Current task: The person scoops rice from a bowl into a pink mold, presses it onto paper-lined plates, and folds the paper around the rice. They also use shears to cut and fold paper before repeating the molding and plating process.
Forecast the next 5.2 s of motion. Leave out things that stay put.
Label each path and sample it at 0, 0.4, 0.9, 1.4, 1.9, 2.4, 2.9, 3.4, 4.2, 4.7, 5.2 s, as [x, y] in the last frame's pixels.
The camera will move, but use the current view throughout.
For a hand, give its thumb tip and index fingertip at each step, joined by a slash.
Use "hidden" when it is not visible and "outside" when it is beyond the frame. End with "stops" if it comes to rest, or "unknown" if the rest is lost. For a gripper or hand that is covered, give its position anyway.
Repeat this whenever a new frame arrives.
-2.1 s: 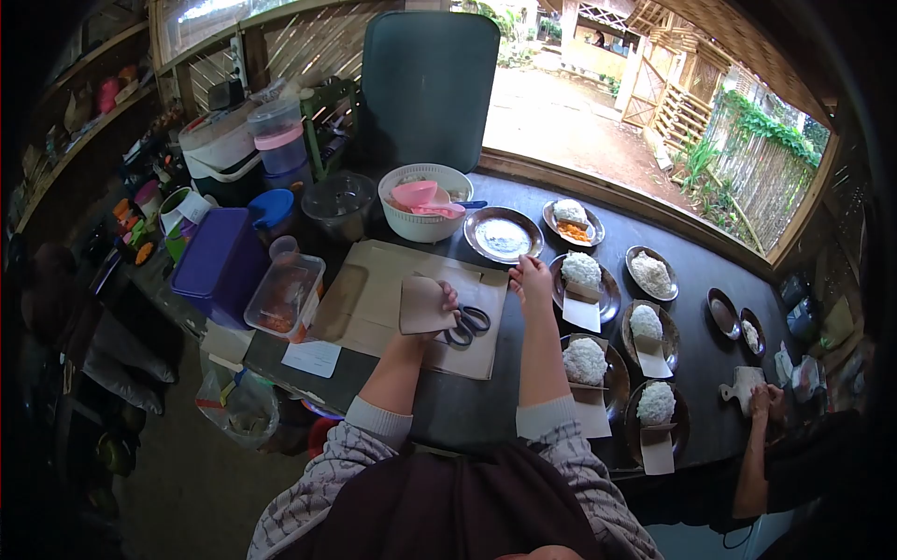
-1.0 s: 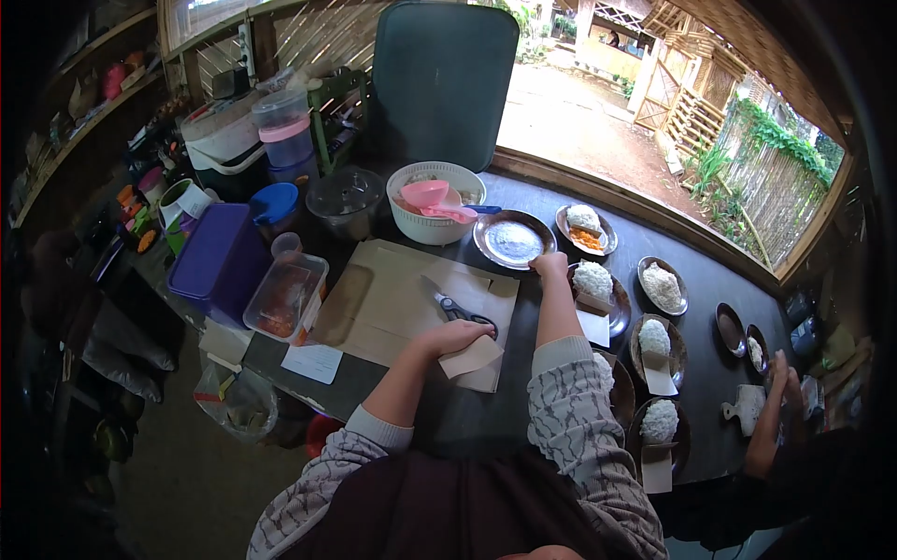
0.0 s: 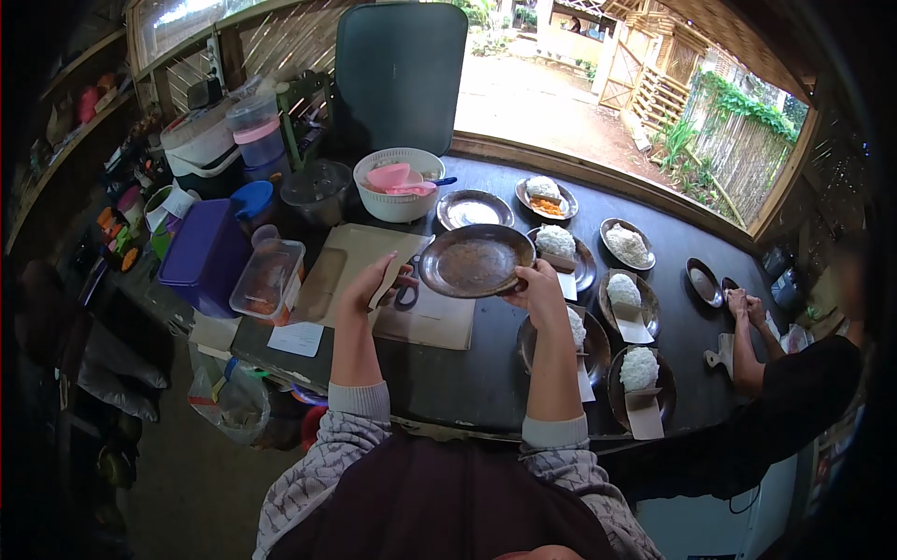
folded brown paper strip: [385, 281] [389, 302] [393, 307] [399, 303] [441, 337] [441, 351] [444, 336] [456, 333] stops
round brown plate: [476, 262] [467, 315] [454, 331] [456, 336] [452, 338] stops
left hand: [393, 247]/[410, 268] [410, 267]/[413, 288] [405, 276]/[409, 293] [399, 261]/[401, 280] [438, 289]/[449, 306] [433, 290]/[444, 308] [401, 287]/[420, 299] [418, 319]/[443, 301] [445, 341]/[452, 310] [402, 320]/[400, 301] [405, 330]/[399, 314]
right hand: [518, 265]/[517, 261] [511, 322]/[510, 312] [488, 355]/[507, 331] [499, 350]/[518, 318] [456, 371]/[458, 345] [454, 372]/[454, 346] [464, 358]/[463, 340] [494, 297]/[500, 263] [467, 348]/[468, 337] [464, 332]/[465, 330] [462, 334]/[460, 329]

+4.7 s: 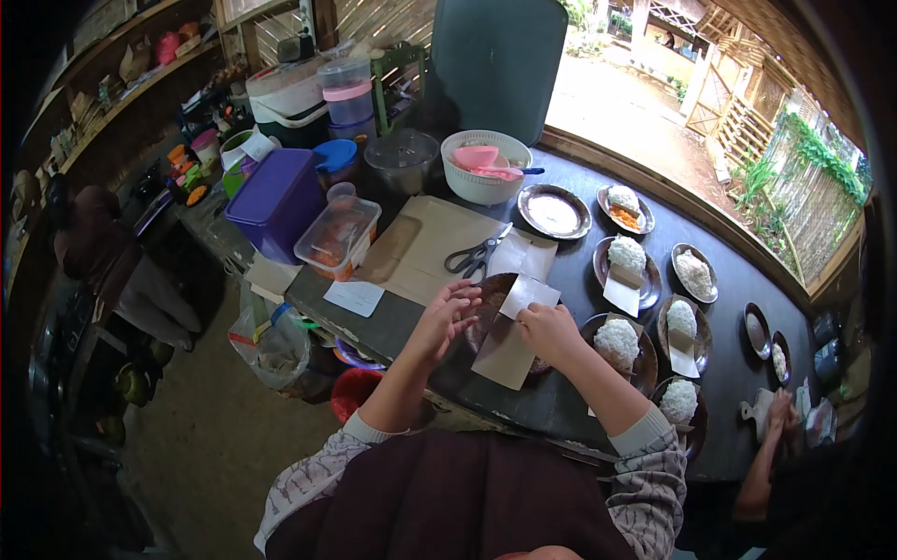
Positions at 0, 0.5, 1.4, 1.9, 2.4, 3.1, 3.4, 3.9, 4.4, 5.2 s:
pink rice mold with handle: [481, 160] [481, 160] [481, 160] [481, 160] [481, 160] [474, 154] [470, 145] [457, 157] [447, 152] [459, 161]
white rice spoon with blue handle: [523, 171] [523, 171] [523, 171] [523, 171] [523, 171] hidden hidden hidden [497, 133] [506, 153]
left hand: [467, 298]/[468, 280] [467, 309]/[463, 292] [488, 319]/[465, 285] [475, 312]/[464, 282] [483, 211]/[479, 194] [480, 174]/[486, 179] [479, 170]/[487, 177] [468, 163]/[473, 165] [446, 153]/[449, 164] [454, 164]/[460, 171]
right hand: [524, 324]/[525, 322] [521, 326]/[519, 321] [520, 323]/[521, 321] [516, 330]/[516, 318] [517, 216]/[525, 194] [493, 179]/[512, 178] [494, 162]/[507, 161] [471, 194]/[493, 178] [520, 149]/[518, 136] [522, 156]/[521, 156]

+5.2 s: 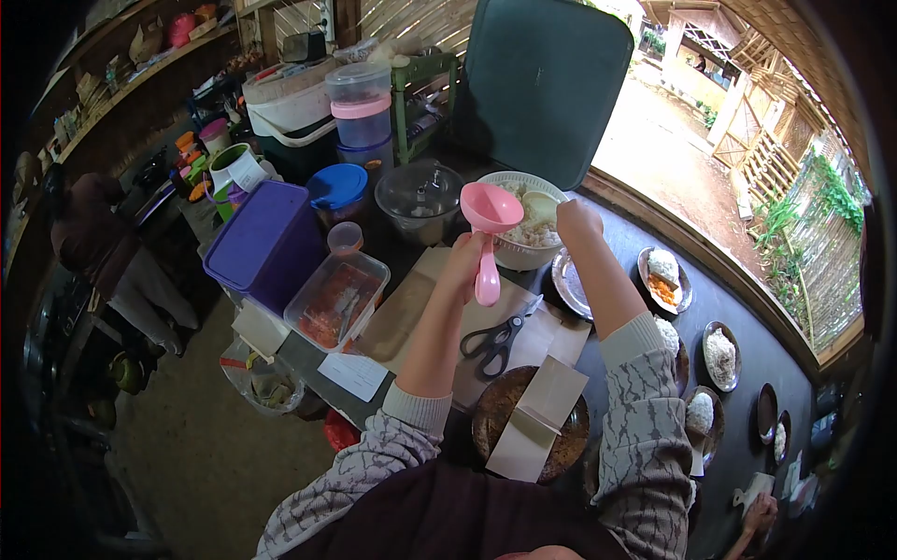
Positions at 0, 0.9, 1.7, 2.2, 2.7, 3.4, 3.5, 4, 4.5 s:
pink rice mold with handle: [491, 218] [493, 216] [490, 215] [490, 215] [463, 207] [525, 203] [522, 204] [500, 208] [498, 222]
white rice spoon with blue handle: [547, 210] [544, 219] [530, 232] [535, 238] [549, 239] [565, 194] [552, 191] [542, 173] [554, 216]
left hand: [486, 227]/[490, 231] [488, 221]/[499, 230] [486, 219]/[497, 228] [486, 219]/[498, 227] [464, 217]/[468, 220] [527, 212]/[524, 214] [526, 207]/[527, 210] [503, 219]/[510, 230] [507, 240]/[506, 235]
right hand: [566, 218]/[564, 216] [561, 224]/[560, 218] [555, 244]/[554, 241] [556, 237]/[565, 248] [578, 235]/[577, 247] [594, 201]/[594, 207] [579, 207]/[580, 206] [578, 211]/[576, 194] [589, 220]/[583, 213]

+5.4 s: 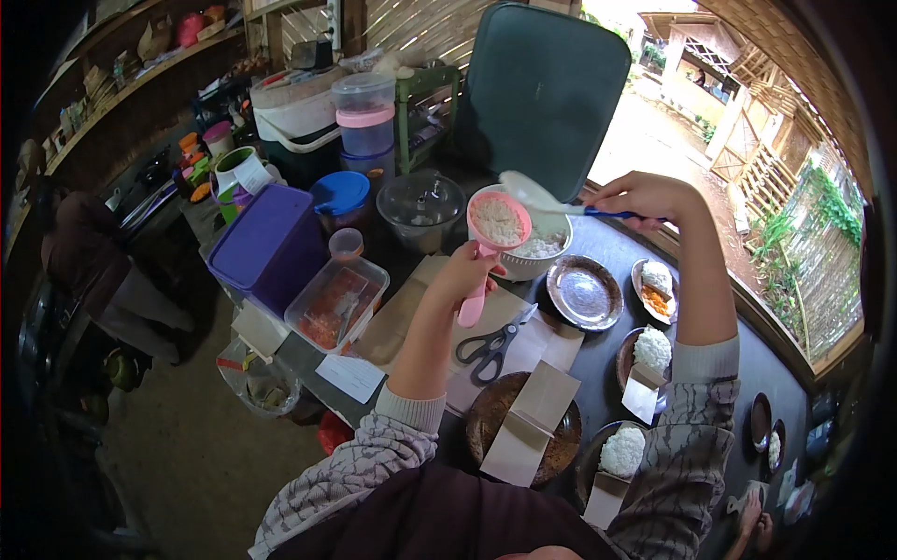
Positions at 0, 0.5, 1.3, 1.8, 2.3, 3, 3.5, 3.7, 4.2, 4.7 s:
pink rice mold with handle: [496, 230] [486, 224] [496, 226] [493, 224] [474, 219] stops
white rice spoon with blue handle: [558, 206] [551, 210] [523, 244] [528, 250] [552, 227] [535, 227] [519, 243] [528, 231] [526, 218] [517, 236]
left hand: [496, 253]/[498, 246] [491, 241]/[491, 235] [499, 243]/[503, 237] [498, 240]/[502, 237] [483, 236]/[485, 232] stops
right hand: [601, 210]/[596, 214] [576, 212]/[575, 209] [541, 241]/[536, 234] [547, 249]/[552, 254] [575, 231]/[576, 233] [561, 236]/[558, 223] [545, 257]/[541, 252] [556, 235]/[545, 228] [544, 224]/[539, 207] [549, 248]/[541, 239]

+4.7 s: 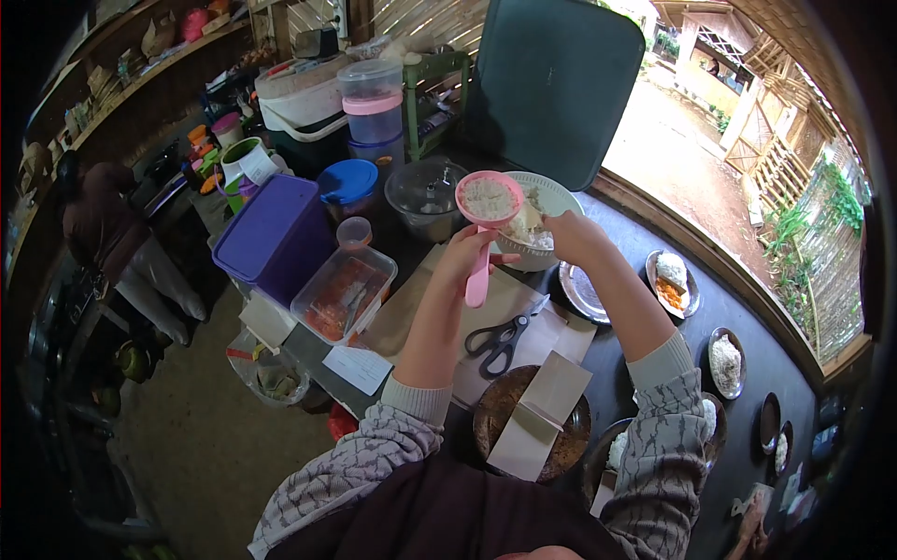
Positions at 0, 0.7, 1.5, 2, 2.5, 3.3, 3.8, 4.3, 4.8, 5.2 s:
pink rice mold with handle: [488, 209] [493, 209] [480, 207] [474, 205] [499, 206] [518, 206] [532, 223] [518, 227] [516, 266] [508, 264]
white rice spoon with blue handle: [528, 225] [533, 234] [549, 240] [573, 213] [575, 204] [563, 181] [600, 196] [561, 227] [551, 273] [543, 274]
left hand: [497, 226]/[501, 222] [499, 227]/[503, 222] [489, 224]/[492, 219] [481, 222]/[481, 217] [500, 218]/[499, 214] [519, 221]/[532, 224] [527, 242]/[536, 235] [519, 245]/[522, 239] [513, 289]/[516, 278] [507, 284]/[506, 285]
right hand: [562, 238]/[553, 228] [561, 243]/[544, 236] [575, 242]/[558, 236] [597, 222]/[586, 214] [598, 219]/[590, 206] [605, 234]/[590, 193] [632, 228]/[627, 203] [601, 242]/[593, 231] [582, 295]/[577, 282] [573, 298]/[571, 287]

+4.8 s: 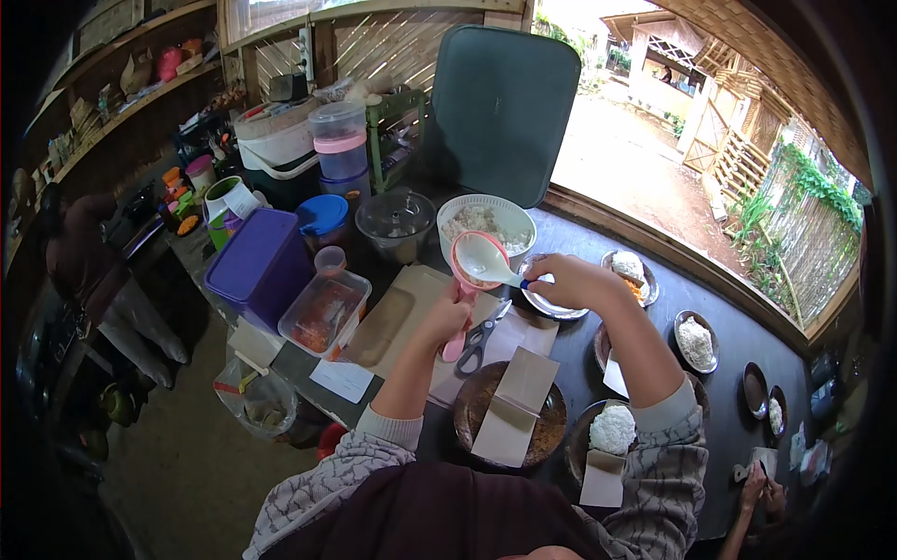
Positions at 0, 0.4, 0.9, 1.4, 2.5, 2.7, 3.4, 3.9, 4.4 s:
pink rice mold with handle: [475, 273] [467, 270] [463, 261] [462, 269] [444, 261] [442, 260] [439, 260] [442, 258] [454, 257]
white rice spoon with blue handle: [507, 276] [499, 276] [507, 253] [502, 273] [499, 240] stops
left hand: [474, 293]/[477, 284] [468, 287]/[468, 289] [464, 280]/[463, 275] [461, 288]/[462, 288] [449, 280]/[450, 272] [446, 279]/[449, 273] [443, 277]/[446, 270] [448, 278]/[450, 270] [465, 276]/[472, 270]
right hand: [533, 285]/[529, 277] [523, 287]/[522, 281] [535, 261]/[530, 252] [527, 278]/[521, 267] [511, 222]/[512, 211] [484, 296]/[481, 299] [486, 288]/[486, 290] [498, 246]/[489, 245] [512, 302]/[514, 318]

